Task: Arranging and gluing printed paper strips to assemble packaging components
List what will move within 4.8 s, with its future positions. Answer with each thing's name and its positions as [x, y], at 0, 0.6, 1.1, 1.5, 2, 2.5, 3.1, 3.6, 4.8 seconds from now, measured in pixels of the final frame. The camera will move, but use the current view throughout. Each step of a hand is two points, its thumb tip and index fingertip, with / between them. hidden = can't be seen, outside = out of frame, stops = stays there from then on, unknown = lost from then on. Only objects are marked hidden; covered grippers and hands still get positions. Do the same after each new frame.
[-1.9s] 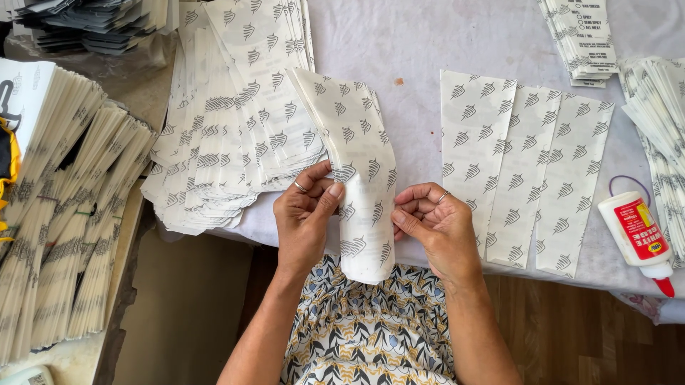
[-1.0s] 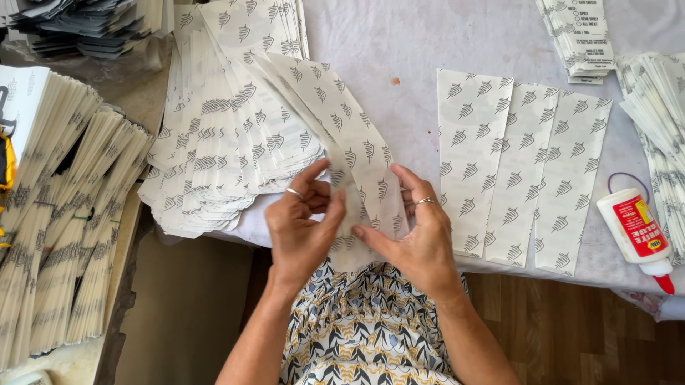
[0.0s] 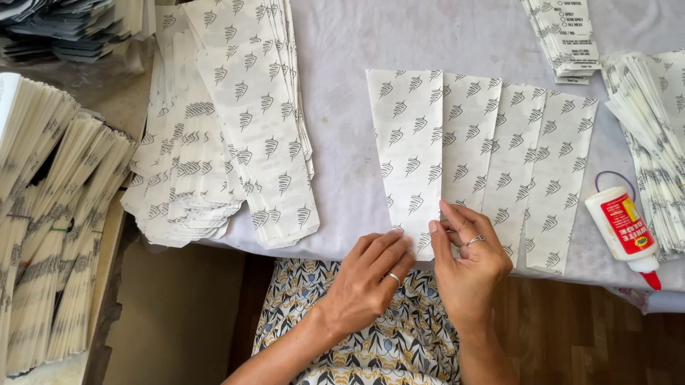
tapered printed paper strip: hidden hidden hidden hidden hidden [260, 140] [261, 149] [289, 139] [375, 159]
loose bunch of printed paper strips: [262, 139] [262, 139] [262, 139] [262, 139] [262, 139] [262, 139] [254, 145] [240, 144] [234, 141]
left hand: [409, 264]/[414, 252] [401, 258]/[408, 250] [409, 251]/[404, 247] [413, 247]/[406, 242] [356, 241]/[376, 230] [262, 194]/[229, 180] [248, 194]/[225, 178] [224, 191]/[210, 181] [351, 253]/[358, 248]
right hand: [438, 222]/[445, 203] [436, 254]/[437, 248] [426, 250]/[427, 249] [426, 243]/[429, 245] [423, 246]/[422, 238] [300, 217]/[318, 191] [293, 215]/[315, 183] [334, 203]/[336, 178] [381, 255]/[381, 248]

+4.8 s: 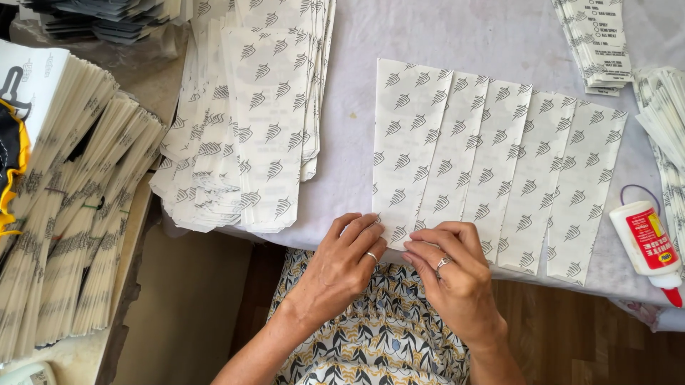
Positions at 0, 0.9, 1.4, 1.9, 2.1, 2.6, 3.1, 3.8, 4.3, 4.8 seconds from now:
tapered printed paper strip: hidden hidden hidden hidden hidden [237, 90] [239, 95] [237, 99] [255, 109] [364, 143]
loose bunch of printed paper strips: [268, 128] [268, 128] [268, 128] [241, 88] [242, 85] [248, 106] [251, 112] [233, 128] [239, 113] [239, 113]
left hand: [377, 245]/[383, 241] [390, 239]/[386, 236] [338, 193]/[348, 191] [262, 113]/[252, 108] [261, 103]/[258, 120] [263, 115]/[223, 118] [234, 116]/[204, 104] [216, 112]/[211, 113] [228, 103]/[220, 103] [345, 180]/[315, 147]
right hand: [407, 249]/[408, 242] [402, 239]/[406, 244] [401, 240]/[402, 240] [402, 241]/[402, 239] [403, 241]/[403, 239] [401, 239]/[402, 238] [402, 237]/[403, 237] [319, 190]/[322, 174] [309, 177]/[310, 162] [371, 166]/[392, 154]

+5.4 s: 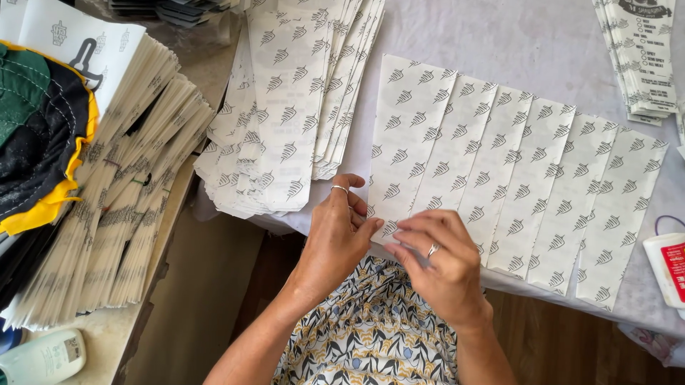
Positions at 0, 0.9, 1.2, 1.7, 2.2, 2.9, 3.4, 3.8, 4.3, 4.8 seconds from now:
tapered printed paper strip: hidden hidden hidden hidden hidden hidden [313, 87] [293, 88] [280, 82] [270, 59]
loose bunch of printed paper strips: [287, 107] [287, 107] [287, 107] [287, 107] [273, 83] [274, 86] [265, 93] [268, 85] [287, 99] [287, 99]
left hand: [377, 222]/[364, 187] [376, 223]/[369, 225] [371, 222]/[371, 220] [346, 144]/[313, 113] [325, 129]/[279, 105] [249, 138]/[266, 130] [318, 133]/[315, 123] [318, 129]/[284, 125] [279, 114]/[243, 89] [248, 89]/[242, 96]

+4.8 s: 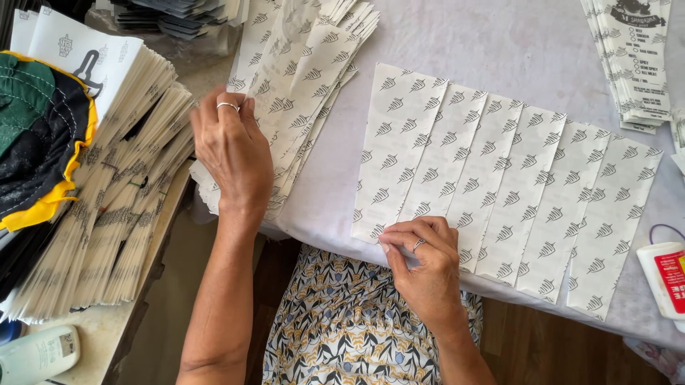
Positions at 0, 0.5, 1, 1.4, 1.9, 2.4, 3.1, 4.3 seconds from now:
white glue bottle with red cap: [665, 281] [665, 281] [665, 281] [665, 281] [665, 281] [665, 281] [665, 281] [664, 337]
tapered printed paper strip: [270, 70] [368, 136] [363, 136] [359, 135] [361, 136] [362, 139] [368, 140] [368, 140]
left hand: [248, 98]/[242, 105] [342, 157]/[328, 139] [340, 164]/[321, 140] [327, 229]/[332, 219] [325, 222]/[322, 219] [320, 213]/[323, 204] [475, 254]/[487, 244] [579, 314]/[593, 285]
right hand: [384, 239]/[380, 240] [383, 237]/[380, 241] [342, 233]/[342, 223] [333, 231]/[336, 231] [338, 223]/[342, 231] [346, 223]/[342, 223] [601, 288]/[601, 289] [640, 339]/[663, 332]

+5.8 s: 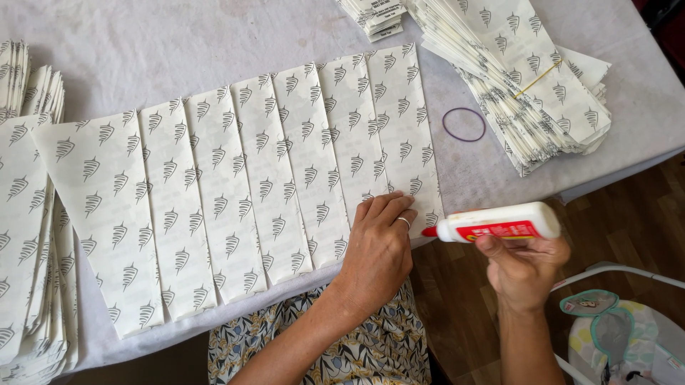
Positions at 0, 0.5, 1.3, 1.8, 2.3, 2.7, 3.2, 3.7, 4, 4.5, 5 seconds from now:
white glue bottle with red cap: [496, 225] [480, 224] [465, 228] [456, 230] [431, 237] [482, 232] [394, 243] [422, 239] [375, 247] [409, 237] [323, 258]
left hand: [401, 230]/[416, 212] [402, 224]/[414, 216] [379, 259]/[372, 233] [382, 261]/[372, 231] [354, 251]/[370, 231] [338, 250]/[351, 234] [334, 274]/[329, 251] [324, 259]/[325, 251] [307, 273]/[326, 247] [267, 261]/[278, 246] [285, 294]/[273, 266]
right hand: [483, 236]/[503, 220] [464, 242]/[497, 214] [452, 243]/[465, 221] [444, 245]/[464, 227] [419, 254]/[436, 231] [470, 244]/[491, 226] [375, 263]/[392, 236] [409, 253]/[426, 237] [364, 265]/[382, 238] [400, 253]/[416, 227] [312, 280]/[328, 250]

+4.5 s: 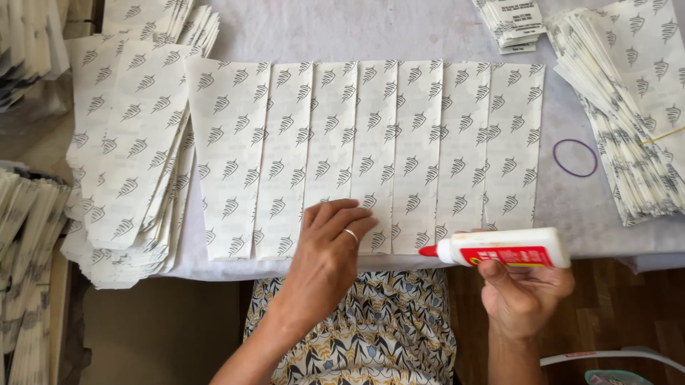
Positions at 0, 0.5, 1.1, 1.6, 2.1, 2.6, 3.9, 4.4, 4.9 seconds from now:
white glue bottle with red cap: [501, 249] [417, 244] [429, 245] [466, 246] [388, 245] [409, 244] [317, 238] [356, 236] [322, 240]
left hand: [363, 231]/[378, 220] [366, 267]/[364, 238] [358, 243]/[365, 237] [338, 248]/[357, 235] [317, 271]/[317, 241] [319, 259]/[315, 242] [261, 273]/[267, 246] [265, 258]/[265, 243] [246, 250]/[265, 242]
right hand: [486, 262]/[508, 242] [400, 261]/[421, 238] [412, 256]/[435, 243] [450, 256]/[470, 239] [371, 260]/[391, 239] [393, 257]/[417, 238] [303, 256]/[321, 237] [341, 253]/[364, 230] [308, 257]/[327, 237]

